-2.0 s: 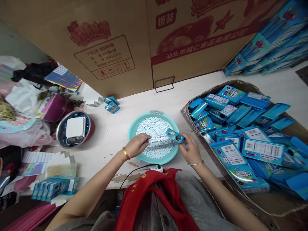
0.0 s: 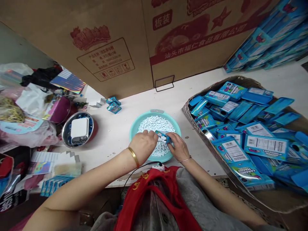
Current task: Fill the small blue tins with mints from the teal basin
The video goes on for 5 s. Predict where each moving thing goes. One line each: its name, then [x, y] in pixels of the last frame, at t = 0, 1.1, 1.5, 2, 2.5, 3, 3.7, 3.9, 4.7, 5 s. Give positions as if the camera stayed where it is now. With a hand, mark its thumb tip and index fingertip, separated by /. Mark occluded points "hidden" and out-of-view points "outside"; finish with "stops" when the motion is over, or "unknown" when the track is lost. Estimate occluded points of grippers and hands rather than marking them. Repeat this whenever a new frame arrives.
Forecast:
metal scoop: [160, 135] [158, 140] [161, 137] [154, 138] [114, 111] [110, 123] [133, 124] [140, 125] [164, 143] [153, 127]
small blue mint box: [163, 137] [175, 133] [163, 138] [154, 141] [114, 113] [115, 109] stops
small blue mint box: [231, 151] [231, 151] [231, 151] [231, 151] [231, 151] [231, 151] [232, 139] [204, 133] [166, 148] [174, 143]
left hand: [152, 141]/[154, 141] [151, 144]/[153, 139] [153, 142]/[154, 142] [147, 143]/[149, 134] [113, 116]/[112, 113] [111, 125]/[109, 126] [135, 131]/[132, 128] [145, 134]/[141, 131] [168, 158]/[163, 150] [150, 135]/[151, 132]
right hand: [169, 143]/[165, 134] [179, 139]/[178, 130] [170, 143]/[165, 135] [154, 144]/[155, 133] [151, 141]/[149, 135] [162, 130]/[160, 128] [228, 132]/[234, 130] [215, 130]/[210, 128] [173, 156]/[171, 142] [176, 147]/[177, 140]

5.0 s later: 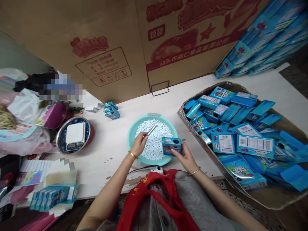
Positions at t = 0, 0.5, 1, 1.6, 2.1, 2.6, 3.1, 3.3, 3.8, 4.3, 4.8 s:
metal scoop: [151, 130] [153, 135] [155, 140] [156, 138] [156, 141] [155, 144] [152, 134] [151, 130] [154, 137] [157, 144] [158, 140]
small blue mint box: [171, 146] [179, 136] [173, 136] [163, 139] [172, 132] [173, 133] [162, 139] [165, 138] [174, 132] [170, 136] [162, 139]
left hand: [148, 138]/[149, 135] [154, 146]/[159, 143] [148, 145]/[150, 140] [148, 140]/[149, 140] [150, 143]/[154, 140] [149, 150]/[153, 144] [154, 146]/[159, 140] [142, 138]/[148, 133] [153, 149]/[158, 146] [149, 150]/[154, 144] [150, 143]/[152, 143]
right hand: [173, 149]/[174, 142] [180, 136]/[182, 131] [174, 142]/[177, 134] [168, 144]/[166, 137] [171, 139]/[176, 132] [174, 140]/[177, 133] [167, 145]/[165, 138] [170, 143]/[169, 136] [172, 138]/[177, 132] [173, 141]/[173, 134] [168, 145]/[166, 138]

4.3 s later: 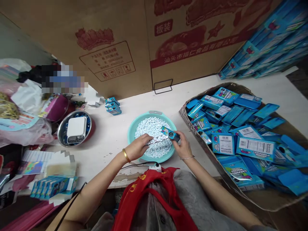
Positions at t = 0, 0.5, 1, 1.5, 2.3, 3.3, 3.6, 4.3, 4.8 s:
metal scoop: [157, 141] [159, 136] [158, 141] [157, 145] [155, 128] [114, 112] [111, 115] [129, 130] [129, 137]
small blue mint box: [170, 134] [162, 137] [172, 131] [173, 133] [153, 138] [116, 116] [114, 114] stops
small blue mint box: [223, 144] [223, 144] [223, 144] [223, 144] [223, 144] [205, 134] [199, 131] [192, 154] [182, 154]
left hand: [149, 146]/[154, 141] [150, 139]/[152, 140] [151, 143]/[156, 141] [151, 150]/[154, 144] [150, 143]/[153, 131] [111, 118]/[110, 114] [114, 118]/[110, 116] [142, 138]/[138, 136] [136, 143]/[132, 142]
right hand: [173, 140]/[174, 133] [167, 143]/[166, 135] [172, 137]/[176, 131] [173, 140]/[176, 133] [158, 144]/[159, 136] unknown

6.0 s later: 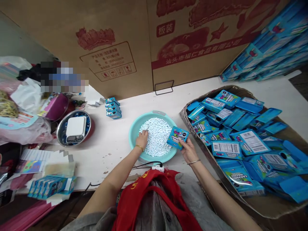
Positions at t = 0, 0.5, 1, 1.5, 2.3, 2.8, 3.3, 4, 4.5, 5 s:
metal scoop: [159, 139] [158, 136] [156, 139] [157, 135] [161, 140] [161, 137] [148, 130] [158, 140] stops
small blue mint box: [178, 138] [180, 137] [167, 138] [164, 138] [178, 132] [166, 139] [173, 134] [174, 136] [164, 141] [179, 133]
left hand: [144, 136]/[148, 133] [153, 143]/[154, 137] [149, 144]/[154, 140] [150, 136]/[152, 137] [154, 144]/[156, 140] [152, 139]/[155, 138] [143, 133]/[146, 132] [150, 144]/[153, 140] [156, 143]/[155, 144] [151, 141]/[155, 140]
right hand: [179, 139]/[180, 135] [181, 141]/[185, 134] [171, 143]/[169, 135] [170, 143]/[167, 135] [177, 139]/[182, 132] [170, 144]/[168, 136] [174, 140]/[177, 133] [176, 141]/[178, 134] [168, 146]/[166, 138] [179, 140]/[184, 134]

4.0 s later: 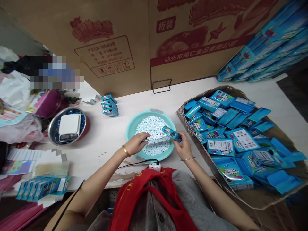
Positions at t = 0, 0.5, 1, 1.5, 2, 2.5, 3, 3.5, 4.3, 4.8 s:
metal scoop: [156, 138] [156, 139] [156, 140] [156, 140] [162, 137] [160, 132] [112, 119] [108, 114] [137, 128] [157, 137]
small blue mint box: [172, 134] [162, 139] [177, 132] [171, 134] [164, 139] [160, 137] [113, 123] [112, 117] stops
small blue mint box: [220, 147] [220, 147] [220, 147] [220, 147] [220, 147] [220, 147] [233, 141] [187, 137] [181, 143] [179, 139]
left hand: [149, 142]/[151, 138] [155, 141]/[154, 142] [149, 139]/[153, 138] [148, 143]/[152, 139] [154, 141]/[154, 142] [156, 138]/[156, 133] [110, 124]/[109, 122] [111, 121]/[108, 117] [150, 140]/[155, 136] [150, 141]/[154, 137]
right hand: [174, 140]/[176, 133] [166, 144]/[164, 136] [177, 138]/[182, 132] [174, 140]/[175, 133] [166, 143]/[164, 136] [182, 141]/[189, 128] [216, 146]/[224, 131] [197, 135]/[195, 126] [189, 147]/[184, 143] [181, 145]/[185, 137]

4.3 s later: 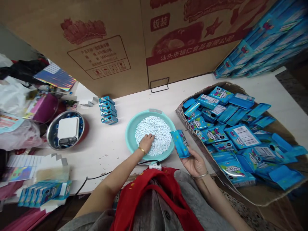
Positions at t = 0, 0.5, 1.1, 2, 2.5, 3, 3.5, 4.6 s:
metal scoop: [135, 129] [156, 138] [158, 138] [157, 139] [157, 139] [159, 134] hidden [161, 136]
small blue mint box: [180, 143] [178, 139] [165, 142] [175, 131] [167, 134] [163, 136] [172, 129] [163, 136]
left hand: [149, 140]/[154, 137] [150, 143]/[153, 138] [151, 142]/[158, 139] [152, 147]/[158, 141] [148, 145]/[153, 140] [149, 138]/[152, 137] [149, 142]/[154, 139] [152, 139]/[157, 135]
right hand: [189, 147]/[184, 143] [181, 145]/[185, 137] [169, 146]/[166, 139] [174, 137]/[181, 130] [173, 141]/[172, 133] [169, 143]/[167, 135] [171, 136]/[177, 129] [168, 142]/[166, 134]

